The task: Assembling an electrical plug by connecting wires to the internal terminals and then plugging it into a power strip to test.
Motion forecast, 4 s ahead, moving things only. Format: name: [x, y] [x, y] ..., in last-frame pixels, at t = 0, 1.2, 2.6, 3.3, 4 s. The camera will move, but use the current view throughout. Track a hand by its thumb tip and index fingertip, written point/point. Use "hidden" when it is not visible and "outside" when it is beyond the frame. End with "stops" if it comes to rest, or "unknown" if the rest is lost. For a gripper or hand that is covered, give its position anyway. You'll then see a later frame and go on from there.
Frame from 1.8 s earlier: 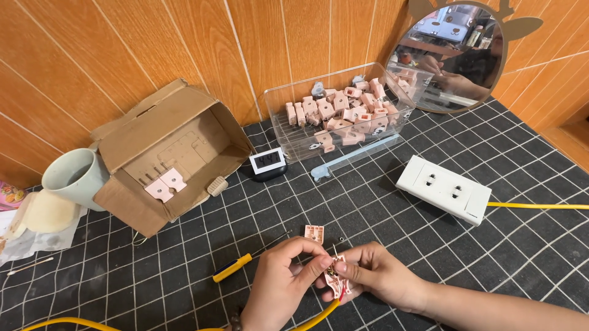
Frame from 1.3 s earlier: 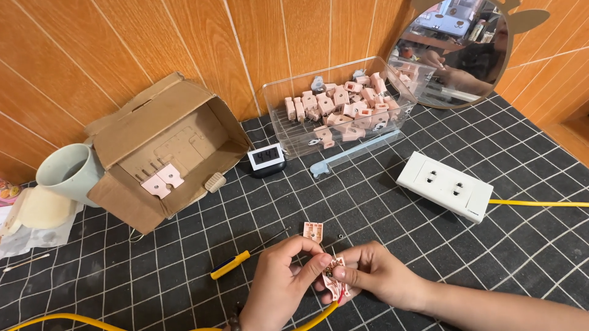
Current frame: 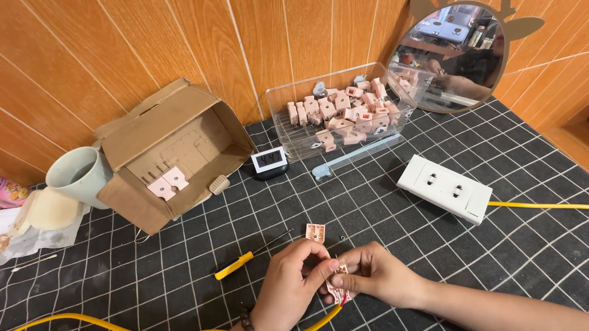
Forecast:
pink plug body with yellow cord: [339, 283] [337, 278] [345, 260] [344, 262] [338, 256]
pink plug cover: [315, 233] [312, 244] [332, 257] [340, 259] [335, 254]
left hand: [337, 261]/[329, 262] [314, 259]/[311, 250] [330, 280]/[326, 251] [338, 278]/[341, 251] [329, 271]/[334, 246]
right hand: [331, 282]/[321, 285] [331, 272]/[326, 276] [341, 254]/[329, 249] [342, 254]/[328, 250] [346, 253]/[321, 249]

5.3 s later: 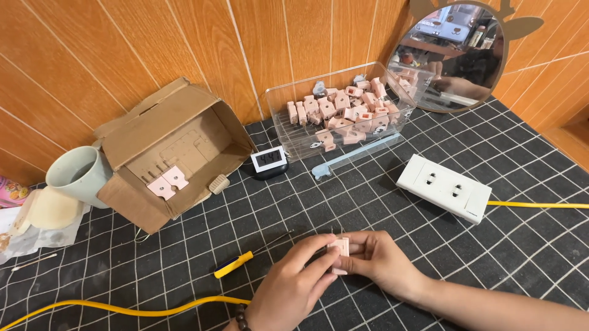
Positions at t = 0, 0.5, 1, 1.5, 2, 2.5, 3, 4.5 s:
pink plug body with yellow cord: [341, 255] [348, 232] [345, 239] [340, 252] [339, 256] [331, 263] [328, 321] [343, 228]
pink plug cover: [339, 250] [346, 231] [343, 238] [339, 248] [339, 252] [331, 263] [328, 321] [343, 228]
left hand: [336, 272]/[340, 248] [330, 273]/[332, 251] [326, 278]/[337, 256] [343, 266]/[341, 241] [340, 271]/[341, 246] [313, 243]/[315, 227] [322, 269]/[344, 249] [236, 262]/[250, 240]
right hand: [333, 264]/[322, 243] [347, 234]/[332, 224] [346, 239]/[328, 233] [336, 257]/[322, 244] [333, 269]/[322, 253] [327, 284]/[316, 269] outside/[314, 326] [340, 236]/[336, 229]

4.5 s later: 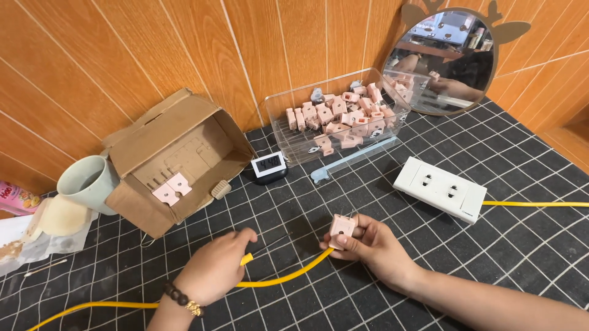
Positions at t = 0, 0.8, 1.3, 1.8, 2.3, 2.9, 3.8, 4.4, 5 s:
pink plug body with yellow cord: [341, 231] [341, 233] [337, 236] [335, 239] [334, 240] [335, 241] [332, 240] [334, 230] [340, 283]
pink plug cover: [341, 231] [341, 234] [337, 237] [334, 240] [334, 241] [335, 241] [332, 241] [334, 230] [340, 283]
yellow and blue screwdriver: [245, 260] [304, 271] [313, 280] [313, 285] [312, 281] [311, 276] [314, 272] [229, 247] [229, 247]
small metal screw: [341, 233] [339, 236] [335, 241] [333, 245] [332, 245] [333, 245] [330, 244] hidden hidden
left hand: [238, 265]/[251, 244] [309, 274]/[303, 274] [327, 295]/[327, 259] [323, 284]/[318, 267] [316, 281]/[318, 279] [313, 290]/[322, 285] [315, 287]/[316, 290] [295, 259]/[292, 244] [341, 293]/[339, 269]
right hand: [338, 239]/[334, 232] [335, 247]/[333, 237] [335, 249]/[342, 242] [332, 254]/[341, 246] [331, 255]/[339, 249] [331, 253]/[339, 249] [328, 252]/[334, 249] [345, 234]/[326, 212] [344, 271]/[337, 263]

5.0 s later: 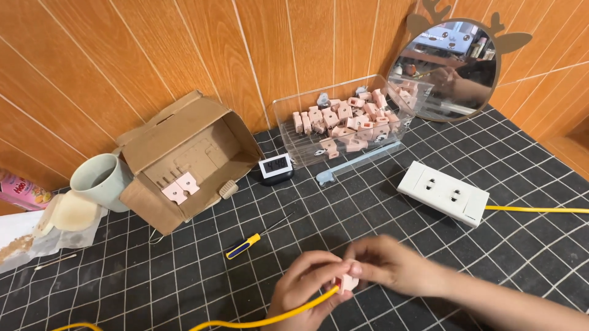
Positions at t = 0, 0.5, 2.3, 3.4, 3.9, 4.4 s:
pink plug body with yellow cord: [348, 281] [324, 253] [327, 257] stops
pink plug cover: [348, 281] [326, 252] [327, 259] stops
white power strip: [443, 193] [402, 203] [339, 259] stops
pale oval rice cracker: [75, 211] [75, 211] [75, 211] [63, 209] outside [4, 244]
left hand: [350, 290]/[348, 267] [324, 262]/[321, 245] [35, 318]/[35, 314] [58, 225]/[47, 221] [3, 215]/outside outside
right hand: [351, 270]/[344, 262] [411, 237]/[398, 194] [355, 285]/[329, 233] stops

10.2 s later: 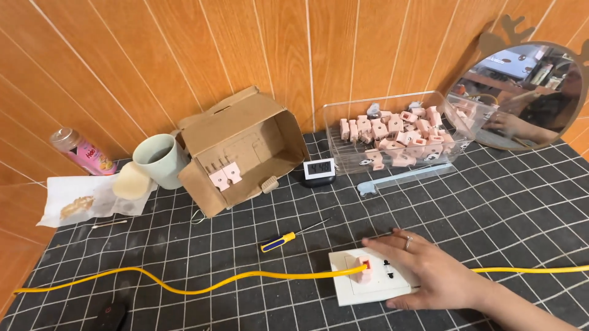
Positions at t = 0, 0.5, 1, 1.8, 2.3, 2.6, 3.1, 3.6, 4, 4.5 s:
pale oval rice cracker: hidden hidden [29, 205] [52, 209] [61, 205] stops

